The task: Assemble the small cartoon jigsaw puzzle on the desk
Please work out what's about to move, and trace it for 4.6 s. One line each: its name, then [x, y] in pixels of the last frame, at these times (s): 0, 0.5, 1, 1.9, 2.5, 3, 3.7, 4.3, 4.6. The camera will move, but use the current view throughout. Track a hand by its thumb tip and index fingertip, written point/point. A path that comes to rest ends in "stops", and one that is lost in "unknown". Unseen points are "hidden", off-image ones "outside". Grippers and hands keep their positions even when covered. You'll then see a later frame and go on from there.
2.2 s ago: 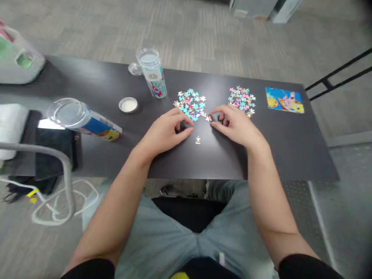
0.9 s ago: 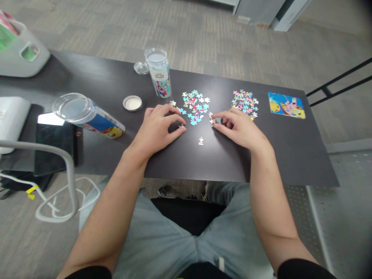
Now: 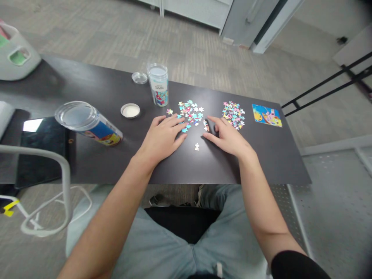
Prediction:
turquoise and cream puzzle edge piece: hidden hidden hidden hidden [202, 114] [194, 133] [195, 147] stops
left hand: [184, 133]/[188, 126] [192, 137]/[193, 124] [194, 140]/[195, 128] [196, 146]/[196, 131] [193, 139]/[194, 127] [191, 134]/[192, 132] [194, 146]/[192, 147] stops
right hand: [202, 134]/[205, 117] [196, 109]/[195, 109] [201, 113]/[202, 110] [209, 114]/[208, 110] [200, 117]/[205, 113] [194, 138]/[195, 126] [194, 150]/[198, 132] stops

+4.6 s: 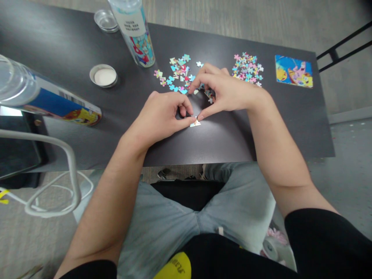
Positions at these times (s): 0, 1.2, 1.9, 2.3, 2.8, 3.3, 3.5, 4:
pale multicolored puzzle edge piece: [198, 122] [187, 116] [171, 122] [179, 122] stops
turquoise and cream puzzle edge piece: [192, 124] [181, 118] [165, 125] [172, 124] stops
whitish puzzle piece: hidden [211, 75] [195, 119] stops
cream patterned puzzle edge piece: hidden hidden hidden hidden hidden hidden [174, 64] [190, 97]
left hand: [195, 120]/[190, 119] [187, 114]/[182, 111] [175, 123]/[167, 110] [177, 126]/[169, 110] [178, 125]/[172, 111] [179, 125]/[172, 111] [178, 124]/[172, 111] [181, 120]/[177, 108]
right hand: [193, 124]/[194, 98] [209, 80]/[214, 73] [195, 122]/[201, 119] [190, 107]/[195, 107] [174, 68]/[171, 65] [174, 69]/[174, 62] [174, 65]/[174, 65] [186, 105]/[189, 96]

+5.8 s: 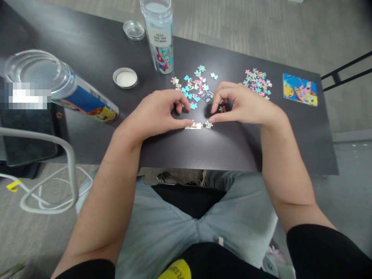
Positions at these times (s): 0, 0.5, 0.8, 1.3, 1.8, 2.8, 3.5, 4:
pink and cream puzzle edge piece: hidden hidden hidden hidden hidden hidden [202, 96] [203, 125]
left hand: [189, 123]/[188, 113] [172, 103]/[175, 97] [177, 106]/[178, 101] [179, 105]/[180, 103] [185, 100]/[188, 87] [199, 121]/[203, 114] [198, 121]/[201, 112] [195, 123]/[198, 103]
right hand: [207, 124]/[213, 116] [213, 102]/[219, 100] [219, 91]/[221, 91] [211, 91]/[207, 87] [212, 87]/[207, 79] [200, 100]/[194, 97] [199, 99]/[205, 96] [201, 125]/[202, 121]

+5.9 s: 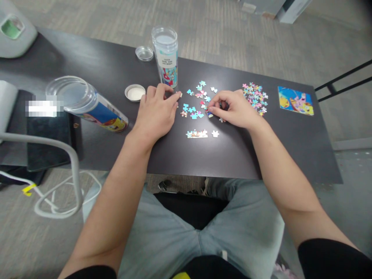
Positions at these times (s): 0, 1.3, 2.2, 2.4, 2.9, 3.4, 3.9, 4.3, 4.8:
whitish puzzle piece: [215, 134] [215, 134] [215, 134] [215, 134] [215, 134] [215, 134] [216, 135] [225, 134] [227, 134]
yellow-green puzzle edge piece: [180, 95] [179, 107] [202, 122] [208, 126] [210, 134] stops
pinkish puzzle edge piece: hidden [171, 107] hidden hidden hidden hidden [172, 106] [172, 107] [198, 114]
left hand: [175, 104]/[183, 96] [178, 108]/[178, 107] [201, 119]/[199, 116] [202, 127]/[200, 118] [202, 134]/[198, 121] [200, 137]/[198, 122] [185, 114]/[177, 105] [180, 113]/[170, 106] [199, 120]/[195, 115]
right hand: [205, 111]/[210, 111] [206, 112]/[209, 112] [198, 123]/[205, 120] [205, 127]/[210, 124] [208, 134]/[211, 132] [205, 134]/[212, 131] [210, 135]/[215, 127] [222, 135]/[224, 121] [201, 120]/[204, 115]

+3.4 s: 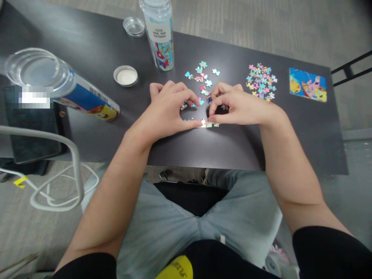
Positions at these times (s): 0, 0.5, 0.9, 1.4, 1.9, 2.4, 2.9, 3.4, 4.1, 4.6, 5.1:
whitish puzzle piece: [216, 124] [216, 124] [226, 123] [229, 122] stops
yellow-green puzzle edge piece: [209, 124] [200, 122] stops
pinkish puzzle edge piece: hidden [167, 92] [167, 93] [196, 100] [211, 110] [213, 124] [213, 125] [213, 125] [206, 122] stops
left hand: [199, 127]/[197, 110] [182, 101]/[173, 90] [177, 100]/[165, 92] [198, 107]/[193, 101] [213, 114]/[204, 109] [201, 123]/[202, 119] [201, 123]/[202, 118] [202, 125]/[202, 119] [197, 121]/[196, 113] [181, 106]/[177, 99] [179, 106]/[175, 100]
right hand: [204, 124]/[212, 120] [210, 125]/[216, 116] [223, 124]/[226, 108] [200, 107]/[204, 102] [209, 114]/[214, 111] [212, 122]/[216, 121] [211, 122]/[215, 120] [208, 125]/[213, 115] [222, 110]/[226, 104] [218, 112]/[225, 107] [220, 92]/[220, 89]

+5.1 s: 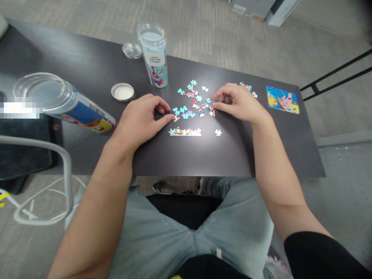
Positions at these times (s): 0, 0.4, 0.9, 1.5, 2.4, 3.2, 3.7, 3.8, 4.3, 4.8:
whitish puzzle piece: [218, 133] [218, 133] [218, 133] [218, 133] [218, 133] [218, 133] [218, 133] [218, 133] [212, 133] [206, 132]
left hand: [173, 118]/[169, 113] [172, 116]/[169, 113] [172, 117]/[171, 115] [172, 115]/[174, 115] [172, 116]/[175, 115] [176, 117]/[172, 111] [176, 118]/[173, 111] [177, 118]/[172, 110] [184, 128]/[173, 108] [185, 130]/[175, 110]
right hand: [210, 106]/[210, 104] [209, 108]/[212, 106] [211, 107]/[213, 105] [196, 104]/[192, 99] [209, 95]/[207, 87] [212, 97]/[211, 89] [211, 97]/[213, 89] [209, 113]/[212, 89] [203, 132]/[200, 97] [202, 139]/[208, 132]

